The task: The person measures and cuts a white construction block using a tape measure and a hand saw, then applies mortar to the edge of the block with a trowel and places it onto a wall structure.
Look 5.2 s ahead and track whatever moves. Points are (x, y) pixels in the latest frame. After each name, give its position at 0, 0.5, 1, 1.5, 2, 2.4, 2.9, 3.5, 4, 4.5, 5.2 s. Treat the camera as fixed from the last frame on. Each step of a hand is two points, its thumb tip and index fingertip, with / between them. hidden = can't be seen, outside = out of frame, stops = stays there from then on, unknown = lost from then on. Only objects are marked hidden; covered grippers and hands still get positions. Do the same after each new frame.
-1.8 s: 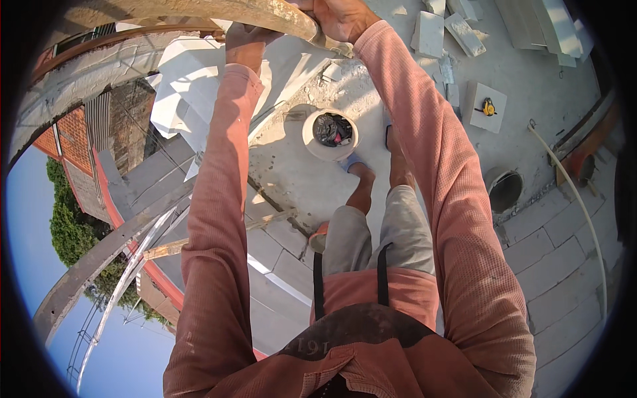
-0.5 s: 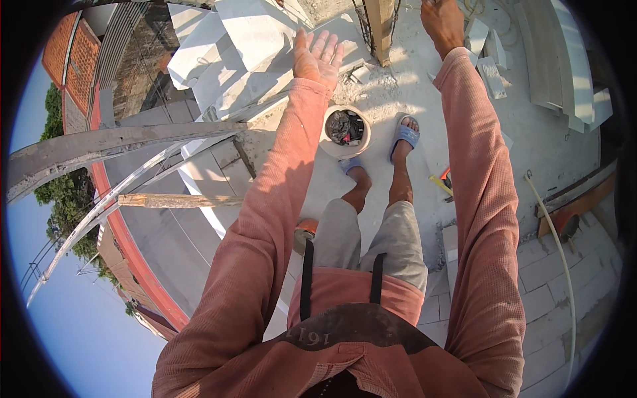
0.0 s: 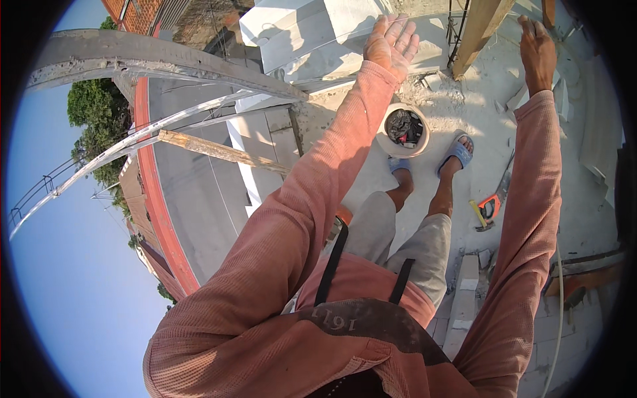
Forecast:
thin white string line: (433, 15) (368, 32) (211, 231) (213, 206) (209, 202) (293, 67) (396, 20) (396, 18) (401, 21) (447, 57) (470, 59)
left hand: (384, 16)/(393, 12) (259, 190)/(273, 200) (182, 153)/(187, 150) (204, 123)/(207, 120) (202, 129)/(205, 125) (199, 137)/(201, 133) (224, 179)/(228, 173) (339, 189)/(335, 174) (339, 186)/(336, 175) (471, 83)/(451, 64) (461, 4)/outside
right hand: (520, 19)/(523, 16) (524, 49)/(522, 50) (546, 63)/(543, 65) (574, 79)/(572, 84) (566, 84)/(566, 89) (561, 71)/(564, 78) (550, 35)/(548, 39) (536, 31)/(533, 35) (534, 51)/(532, 56) (474, 51)/(465, 52) (481, 35)/(466, 38)

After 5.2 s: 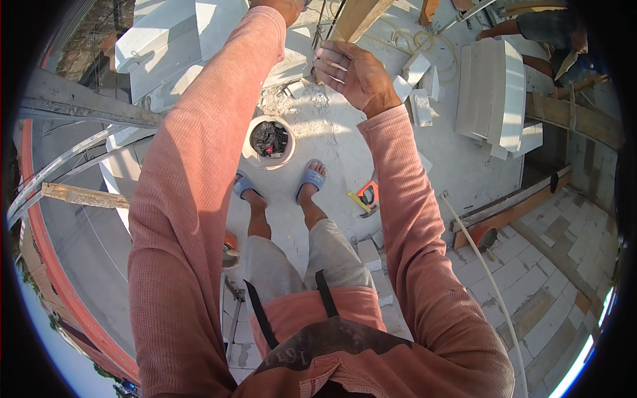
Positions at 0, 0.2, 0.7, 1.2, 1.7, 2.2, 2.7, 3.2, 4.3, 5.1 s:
thin white string line: (330, 62) (370, 37) (350, 32) (331, 28) (312, 25) (311, 26) hidden hidden (237, 37) (237, 37)
left hand: (328, 10)/(327, 4) (344, 25)/(343, 18) (343, 46)/(341, 36) (341, 45)/(338, 32) (337, 13)/(335, 3) (336, 7)/outside (332, 6)/outside (292, 52)/(280, 24) (111, 208)/(124, 199) outside
right hand: (344, 38)/(328, 42) (384, 35)/(375, 34) outside outside (374, 14)/(365, 7) (384, 21)/(376, 12) (390, 37)/(378, 19) (340, 147)/(344, 139) (218, 68)/(268, 48) (219, 73)/(257, 56)

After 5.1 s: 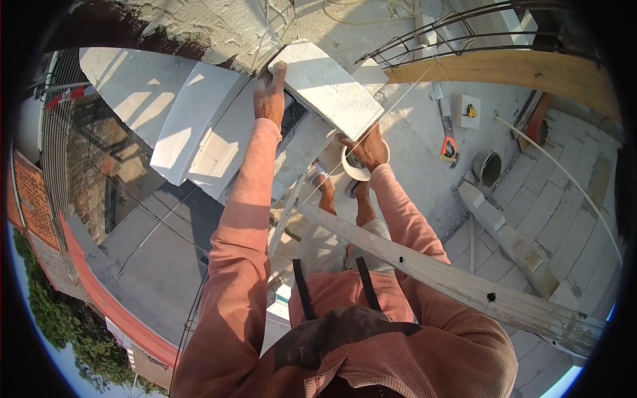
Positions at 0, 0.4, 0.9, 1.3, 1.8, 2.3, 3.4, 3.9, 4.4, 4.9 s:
white construction block: (326, 88) (334, 86) (328, 93) (329, 99) (331, 104) (332, 100) (331, 105) (325, 95) (332, 101) (346, 99)
left hand: (286, 59)/(282, 62) (283, 55)/(281, 61) (286, 58)/(281, 62) (290, 60)/(282, 60) (302, 51)/(279, 61) unknown

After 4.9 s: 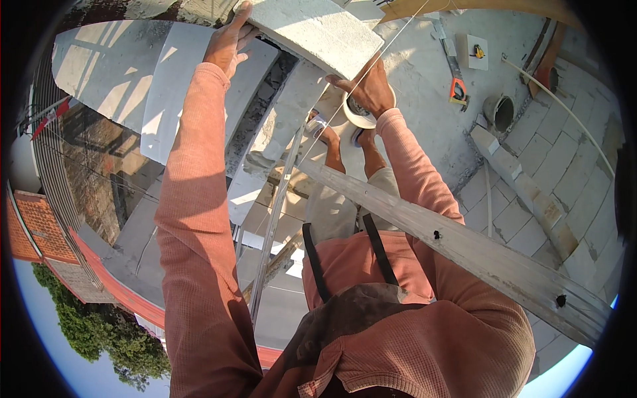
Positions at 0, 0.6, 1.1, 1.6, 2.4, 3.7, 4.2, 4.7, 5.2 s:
white construction block: (315, 32) (292, 29) (290, 28) (293, 29) (291, 29) (330, 37) (307, 31) (299, 22) (295, 26)
left hand: outside/(228, 10) (223, 8)/(220, 19) stops
right hand: (319, 78)/(344, 41) (313, 79)/(344, 40) (315, 78)/(342, 36) (318, 78)/(342, 39) (319, 79)/(350, 36) (331, 73)/(353, 35) (330, 75)/(351, 39) (360, 54)/(353, 54) (349, 40)/(320, 40)

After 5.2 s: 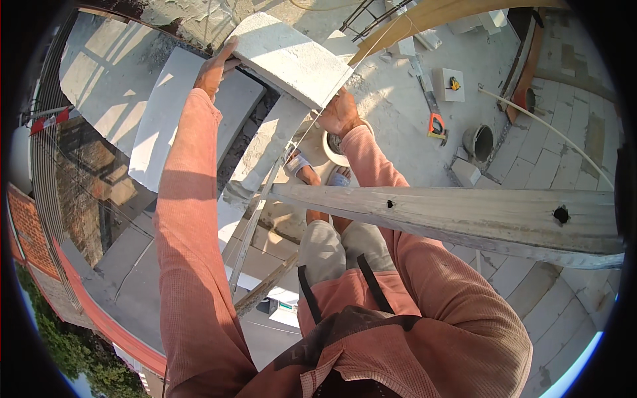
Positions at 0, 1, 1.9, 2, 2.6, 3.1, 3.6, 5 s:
white construction block: (291, 60) (295, 59) (357, 110) (370, 118) (418, 148) (401, 139) (404, 129) (392, 122)
left hand: (236, 36)/(231, 45) (242, 35)/(241, 39) (253, 64)/(262, 72) (242, 59)/(250, 66) (248, 378)/(201, 352) (426, 249)/(397, 250) (425, 245)/(395, 243) (418, 240)/(396, 241)
right hand: (338, 76)/(313, 76) (314, 113)/(352, 59) (378, 155)/(402, 118) (390, 159)/(413, 122) (427, 163)/(440, 139) (409, 151)/(418, 126) (411, 138)/(421, 123) (375, 145)/(379, 121)

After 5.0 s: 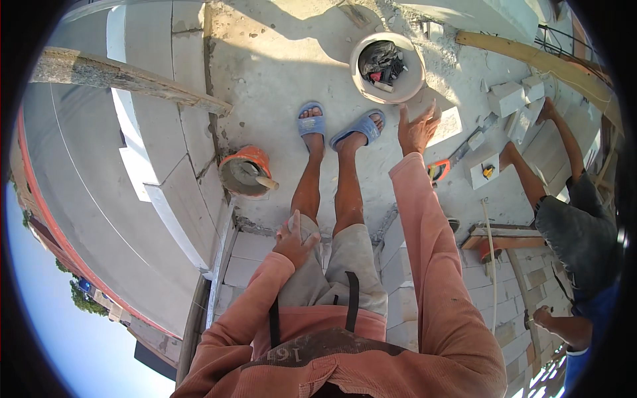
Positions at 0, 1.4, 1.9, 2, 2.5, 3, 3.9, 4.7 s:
orange mortar bucket: (245, 172) (245, 172) (245, 174) (247, 173) (267, 131) (276, 83) (281, 85) (281, 85)
wooden-handled trowel: (257, 178) (260, 173) (259, 175) (263, 166) (327, 121) (448, 105) outside outside
left hand: (316, 235)/(293, 208) (255, 199)/(265, 201) (237, 201)/(240, 196) (233, 193)/(237, 191) (232, 148)/(234, 150) (247, 91)/(258, 90) (198, 178)/(200, 173) (221, 159)/(203, 126)
right hand: (402, 104)/(436, 96) (270, 185)/(276, 168) (271, 188)/(278, 173) (286, 176)/(284, 159) (375, 113)/(347, 107) (428, 156)/(414, 146) outside outside

